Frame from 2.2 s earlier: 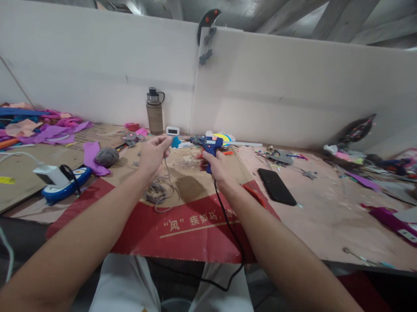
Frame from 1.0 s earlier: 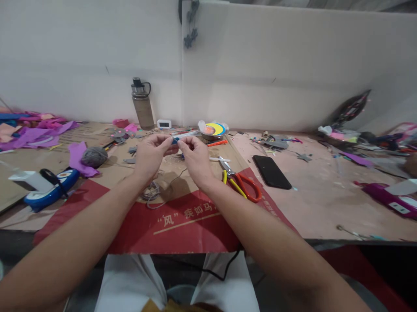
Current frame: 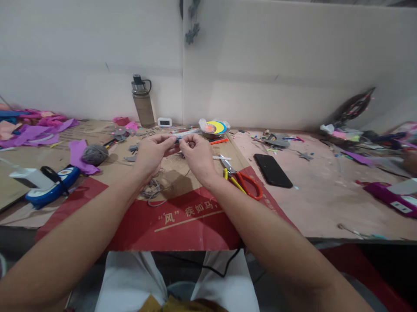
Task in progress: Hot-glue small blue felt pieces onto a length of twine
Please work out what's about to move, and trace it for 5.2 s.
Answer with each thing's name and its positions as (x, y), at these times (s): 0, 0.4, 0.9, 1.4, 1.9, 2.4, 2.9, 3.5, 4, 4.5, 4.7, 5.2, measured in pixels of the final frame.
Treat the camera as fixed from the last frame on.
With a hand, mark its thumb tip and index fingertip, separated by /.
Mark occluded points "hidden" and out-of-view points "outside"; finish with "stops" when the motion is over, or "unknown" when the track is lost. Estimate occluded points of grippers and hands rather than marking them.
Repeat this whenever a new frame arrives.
small blue felt star: (178, 140) (177, 141) (177, 142) (176, 142) (176, 143) (178, 143) (179, 145) (180, 146) (180, 146) (181, 146) (184, 148) (184, 149)
left hand: (178, 136)/(176, 140) (178, 137)/(175, 141) (179, 140)/(177, 141) (175, 140)/(175, 141) (176, 142)/(176, 142) (176, 145)/(177, 143) (178, 145)/(179, 143) (182, 144)/(179, 146) (182, 144)/(179, 145) (185, 147)/(183, 146) (183, 141)/(182, 148) (164, 135)/(162, 145)
right hand: (181, 139)/(180, 144) (180, 139)/(179, 145) (180, 139)/(180, 146) (181, 142)/(182, 144) (180, 141)/(181, 145) (180, 141)/(180, 142) (182, 142)/(182, 145) (184, 143)/(184, 146) (183, 144)/(184, 146) (187, 143)/(189, 145) (190, 145)/(195, 147) (190, 146)/(194, 147)

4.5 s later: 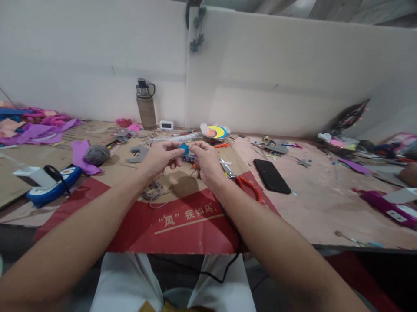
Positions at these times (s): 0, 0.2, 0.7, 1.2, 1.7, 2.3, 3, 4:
small blue felt star: (184, 149) (186, 151) (186, 152) (186, 155) (184, 157) (182, 160) (183, 158) (184, 155)
left hand: (188, 150)/(185, 150) (185, 144)/(184, 151) (167, 138)/(164, 148) (163, 144)/(157, 155) (159, 142)/(147, 148) (183, 155)/(183, 156) (182, 156)/(182, 156) (184, 152)/(184, 152)

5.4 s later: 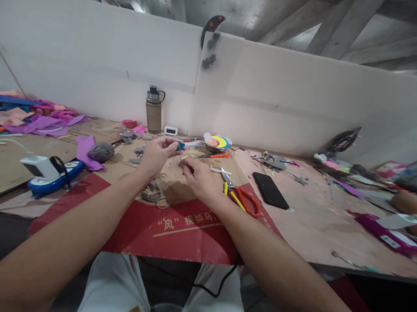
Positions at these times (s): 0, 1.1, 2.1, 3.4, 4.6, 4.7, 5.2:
blue hot glue gun: hidden (205, 141) (196, 142) (196, 142) (208, 144) (207, 150) (196, 164)
small blue felt star: (180, 146) (167, 133) (169, 135) (170, 135) (168, 136) (171, 136) (182, 144)
left hand: (180, 141)/(178, 144) (166, 129)/(165, 132) (168, 130)/(165, 134) (169, 132)/(166, 135) (167, 134)/(166, 134) (167, 136)/(168, 136) (178, 146)/(180, 145)
right hand: (182, 166)/(177, 169) (199, 155)/(200, 147) (191, 156)/(191, 150) (190, 156)/(191, 143) (200, 154)/(201, 148) (200, 158)/(201, 154) (197, 150)/(202, 148)

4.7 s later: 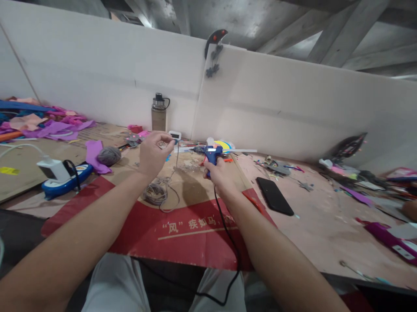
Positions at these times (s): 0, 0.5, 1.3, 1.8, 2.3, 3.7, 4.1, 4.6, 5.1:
blue hot glue gun: (211, 155) (201, 168) stops
small blue felt star: (176, 141) (187, 148) (191, 153) (193, 154) (192, 156) (192, 156) (193, 158) (191, 158) (179, 139)
left hand: (173, 141)/(173, 141) (183, 151)/(185, 149) (193, 151)/(192, 150) (195, 152)/(193, 152) (193, 154)/(191, 154) (192, 154)/(190, 155) (194, 153)/(194, 155) (193, 154)/(191, 156) (175, 137)/(173, 139)
right hand: (204, 162)/(204, 158) (201, 155)/(206, 152) (195, 153)/(193, 154) (196, 153)/(196, 155) (195, 153)/(195, 156) (195, 154)/(194, 155) (197, 154)/(196, 157) (195, 157)/(194, 155) (187, 163)/(184, 168)

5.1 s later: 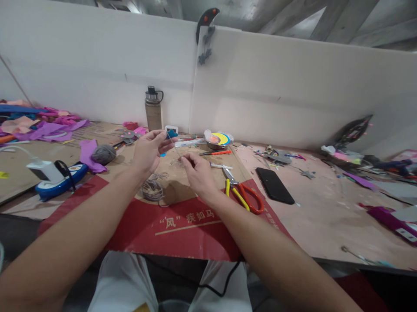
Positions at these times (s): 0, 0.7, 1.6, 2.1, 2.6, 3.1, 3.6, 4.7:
blue hot glue gun: (191, 162) (191, 162) (191, 162) (191, 162) (191, 162) (201, 166) (201, 165) hidden
small blue felt star: (172, 133) (186, 149) (174, 142) (182, 141) (175, 140) (167, 137) stops
left hand: (168, 132)/(166, 134) (184, 146)/(184, 147) (174, 138)/(172, 141) (180, 141)/(179, 142) (171, 138)/(171, 140) (163, 135)/(164, 135) (165, 136)/(164, 136) (165, 137)/(167, 139)
right hand: (181, 158)/(179, 163) (194, 148)/(193, 145) (206, 139)/(200, 153) (183, 156)/(182, 160) (178, 176)/(173, 183) (201, 173)/(204, 174) (200, 171)/(202, 173) unknown

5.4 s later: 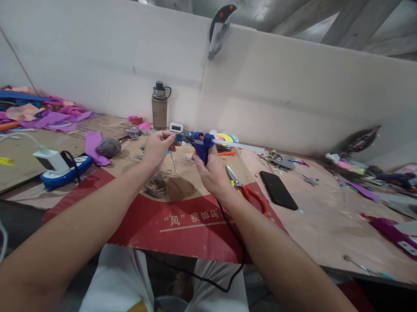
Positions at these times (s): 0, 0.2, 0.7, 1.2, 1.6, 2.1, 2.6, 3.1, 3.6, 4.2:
blue hot glue gun: (201, 143) (201, 143) (201, 143) (201, 144) (202, 144) (202, 143) (203, 143) (204, 143) (212, 143) (201, 163)
right hand: (195, 154)/(199, 135) (195, 154)/(198, 135) (196, 154)/(199, 136) (195, 155)/(198, 137) (196, 155)/(199, 135) (196, 155)/(199, 134) (197, 155)/(201, 135) (197, 155)/(200, 137) (204, 150)/(201, 143) (199, 147)/(203, 151)

